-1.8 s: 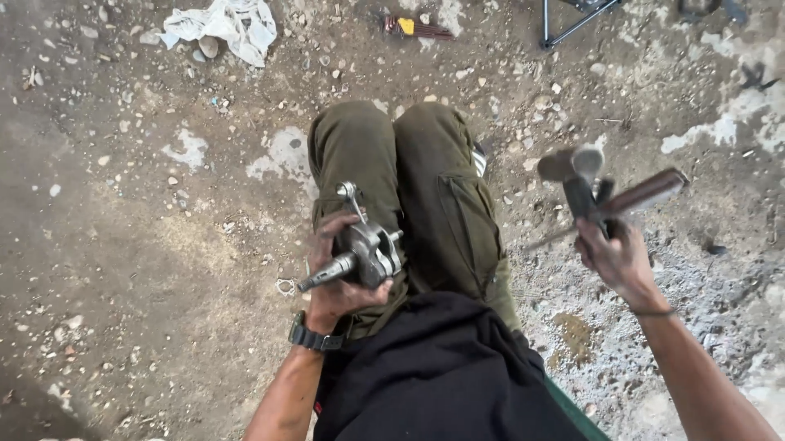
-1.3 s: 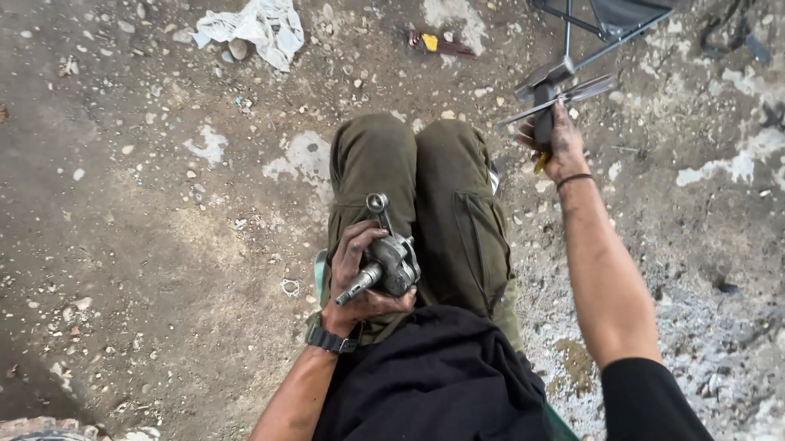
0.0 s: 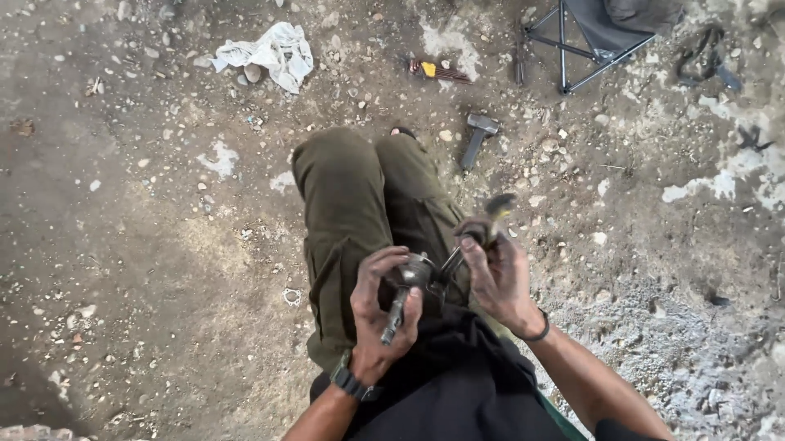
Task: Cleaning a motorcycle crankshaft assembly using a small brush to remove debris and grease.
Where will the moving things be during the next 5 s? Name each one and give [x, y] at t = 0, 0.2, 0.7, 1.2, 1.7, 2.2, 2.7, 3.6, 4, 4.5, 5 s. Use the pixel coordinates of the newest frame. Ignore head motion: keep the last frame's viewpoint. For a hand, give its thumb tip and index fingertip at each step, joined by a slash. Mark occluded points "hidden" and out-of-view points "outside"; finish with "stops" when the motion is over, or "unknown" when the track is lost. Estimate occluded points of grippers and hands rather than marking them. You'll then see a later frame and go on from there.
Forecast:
metal crankshaft with connecting rod: [415, 277] [426, 310] [414, 317] [411, 350] [419, 344] [418, 334] stops
small yellow brush: [498, 211] [497, 227] [431, 184] [414, 228] [442, 303] [428, 304] [438, 285] [431, 288] [425, 307] [425, 301] [428, 288]
left hand: [412, 288]/[406, 262] [444, 339]/[404, 279] [429, 343]/[395, 297] [428, 387]/[410, 319] [442, 373]/[414, 313] [439, 358]/[412, 302] [438, 357]/[412, 304] [438, 358]/[411, 303] [436, 357]/[413, 302] [436, 357]/[409, 300] [435, 360]/[412, 306]
right hand: [469, 239]/[458, 237] [481, 254]/[463, 251] [426, 226]/[414, 231] [419, 263]/[422, 263] [485, 328]/[457, 306] [478, 325]/[442, 298] [481, 301]/[448, 279] [464, 305]/[442, 285] [458, 329]/[439, 308] [460, 320]/[440, 302] [473, 303]/[441, 283]

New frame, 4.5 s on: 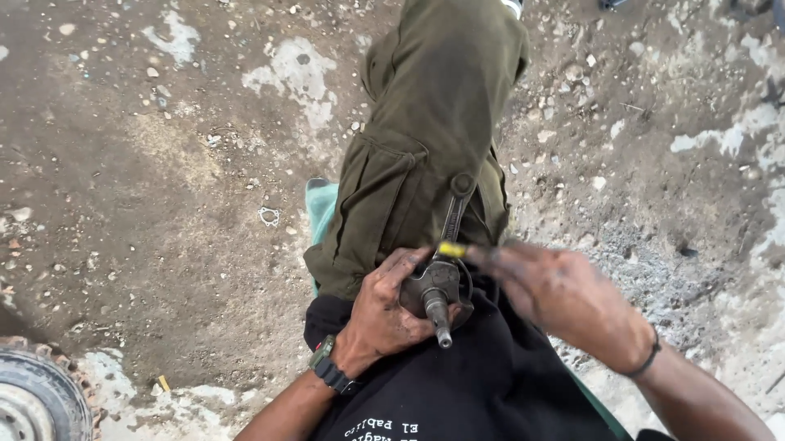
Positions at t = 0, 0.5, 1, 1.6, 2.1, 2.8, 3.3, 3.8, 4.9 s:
small yellow brush: [451, 250] [455, 234] [466, 222] [492, 241] [475, 232] [471, 235] [477, 210] [456, 247] [467, 207]
left hand: [460, 315]/[434, 248] [459, 318]/[435, 254] [462, 318]/[440, 256] [459, 312]/[438, 258] [459, 313]/[433, 261] stops
right hand: [492, 276]/[470, 253] [508, 257]/[472, 230] [506, 252]/[495, 229] [520, 280]/[510, 249] [513, 270]/[499, 244] [506, 266]/[490, 238] [514, 243]/[499, 221] [500, 267]/[480, 257] [505, 239]/[491, 213]

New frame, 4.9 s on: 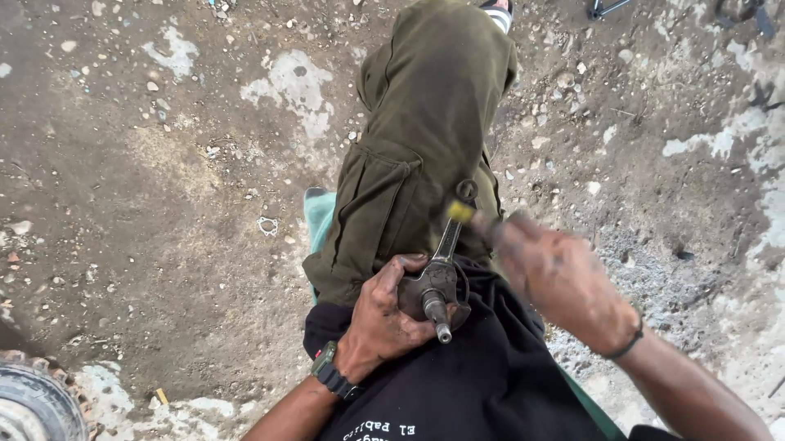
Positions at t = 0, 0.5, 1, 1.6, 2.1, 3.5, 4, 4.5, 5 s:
small yellow brush: [460, 212] [442, 246] [441, 258] [476, 204] [469, 216] [483, 213] [482, 216] [484, 219] [488, 233]
right hand: [498, 243]/[484, 217] [498, 269]/[452, 240] [488, 292]/[454, 260] [503, 248]/[487, 207] [512, 257]/[481, 217] [507, 259]/[497, 220] [512, 261]/[497, 222] [521, 259]/[497, 224] [518, 270]/[501, 239]

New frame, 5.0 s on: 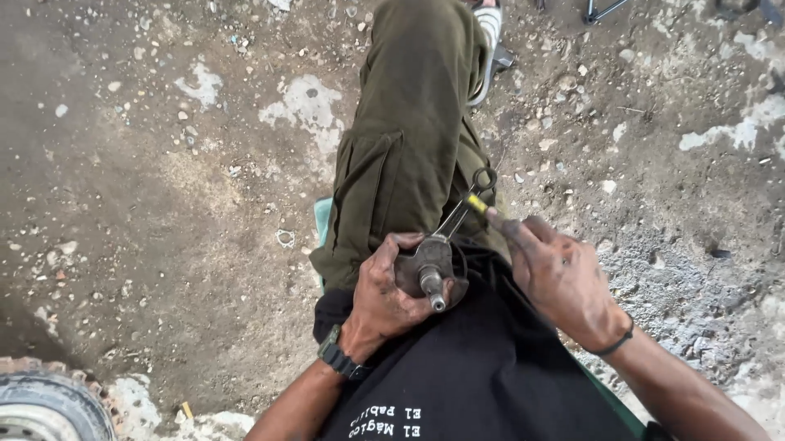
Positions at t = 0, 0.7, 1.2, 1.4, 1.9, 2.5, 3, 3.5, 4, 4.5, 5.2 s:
small yellow brush: [477, 203] [463, 225] [452, 226] [456, 204] [463, 188] [442, 205] [460, 187] [471, 174] [470, 171] [483, 156] [528, 127]
left hand: [451, 286]/[420, 244] [461, 281]/[433, 230] [453, 278]/[421, 231] [452, 275]/[420, 230] [449, 274]/[421, 231] [452, 278]/[416, 236] [448, 276]/[419, 229] [448, 277]/[423, 230] stops
right hand: [509, 237]/[490, 207] [519, 232]/[474, 222] [521, 239]/[486, 220] [497, 236]/[472, 214] [506, 218]/[479, 195] [494, 224]/[460, 210] [511, 219]/[466, 198] [512, 218]/[470, 193] [505, 209]/[473, 182] [526, 166]/[508, 159] [556, 147]/[545, 135]

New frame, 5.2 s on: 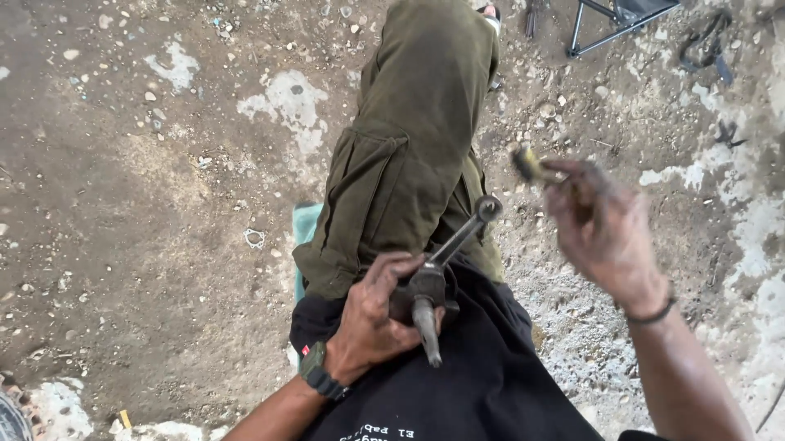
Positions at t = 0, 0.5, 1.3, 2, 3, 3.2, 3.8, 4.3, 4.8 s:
metal crankshaft with connecting rod: [426, 289] [430, 307] [426, 273] [437, 258] [448, 280] [445, 292] stops
small yellow brush: [529, 164] [549, 219] [476, 267] [632, 237] [499, 153] [492, 186] [522, 170] [488, 239] [497, 236]
left hand: [442, 314]/[419, 259] [449, 323]/[431, 296] [405, 276]/[384, 227] [447, 314]/[422, 207] [445, 317]/[412, 277] [436, 333]/[413, 285] [472, 245]/[478, 268] [463, 245]/[470, 265] [447, 232]/[478, 248]
right hand: [555, 188]/[544, 174] [524, 250]/[514, 224] [488, 229]/[487, 211] [531, 231]/[563, 228] [475, 206]/[493, 180] [479, 223]/[486, 199] [519, 221]/[517, 196] [532, 279]/[531, 253] [541, 281]/[532, 278]

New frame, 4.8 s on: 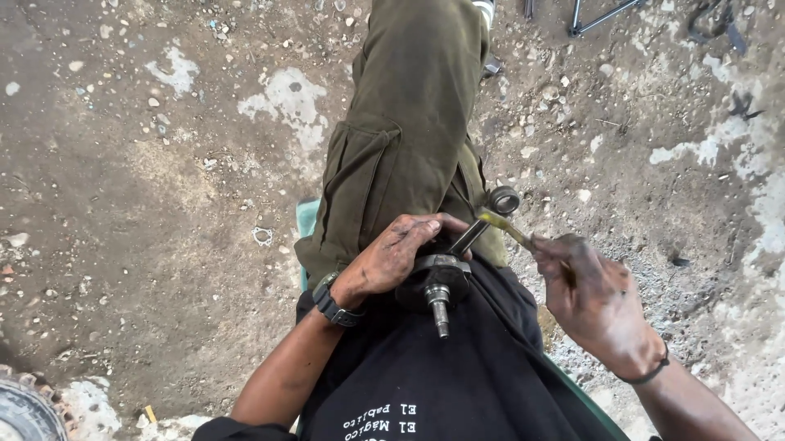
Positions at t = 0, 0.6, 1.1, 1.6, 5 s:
small yellow brush: [493, 219] [461, 253] [459, 261] [464, 250] [459, 250]
left hand: [440, 216]/[474, 232] [437, 224]/[463, 229] [437, 229]/[465, 227] [438, 232]/[458, 237] [439, 233]/[465, 239]
right hand: [539, 263]/[530, 260] [527, 284]/[508, 277] [527, 278]/[531, 279] [526, 279]/[518, 283] [510, 273]/[485, 252]

